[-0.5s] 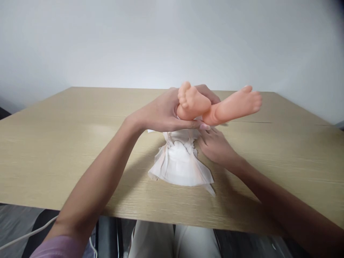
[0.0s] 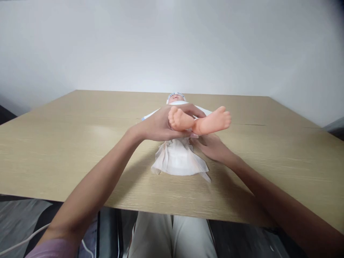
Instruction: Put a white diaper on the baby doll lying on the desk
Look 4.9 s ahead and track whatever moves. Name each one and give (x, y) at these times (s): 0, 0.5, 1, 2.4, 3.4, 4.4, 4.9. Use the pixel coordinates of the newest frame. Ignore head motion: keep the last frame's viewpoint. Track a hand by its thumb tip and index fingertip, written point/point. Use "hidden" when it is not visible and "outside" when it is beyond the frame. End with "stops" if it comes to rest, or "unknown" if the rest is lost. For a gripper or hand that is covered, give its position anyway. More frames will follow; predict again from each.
white diaper: (180, 153) (181, 157) (181, 157) (177, 132) (178, 141) (179, 136) (174, 137)
baby doll in white outfit: (182, 117) (181, 124) (180, 127) (177, 124) stops
left hand: (197, 139)/(205, 124) (171, 165)/(181, 153) (152, 163)/(170, 163) (168, 115)/(164, 119) (197, 132)/(192, 122) (179, 121)/(181, 112) (152, 134)/(148, 133)

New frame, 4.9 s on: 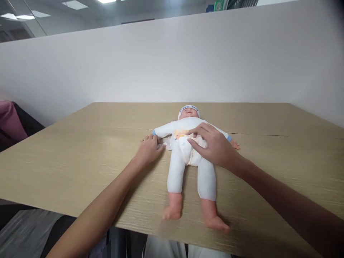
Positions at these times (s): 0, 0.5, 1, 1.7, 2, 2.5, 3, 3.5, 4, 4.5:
left hand: (164, 145)/(160, 145) (163, 139)/(158, 144) (179, 127)/(178, 136) (178, 133)/(177, 131) (175, 133)/(173, 129) (191, 168)/(181, 165) (188, 162)/(183, 164) (187, 157)/(175, 154) (186, 154)/(175, 152) (190, 154)/(190, 157)
right hand: (190, 140)/(188, 137) (175, 140)/(175, 135) (177, 137)/(172, 127) (185, 134)/(179, 126) (194, 132)/(184, 122) (201, 167)/(204, 171) (197, 167)/(198, 166) (200, 160)/(209, 154) (202, 157)/(210, 154) (198, 159)/(198, 159)

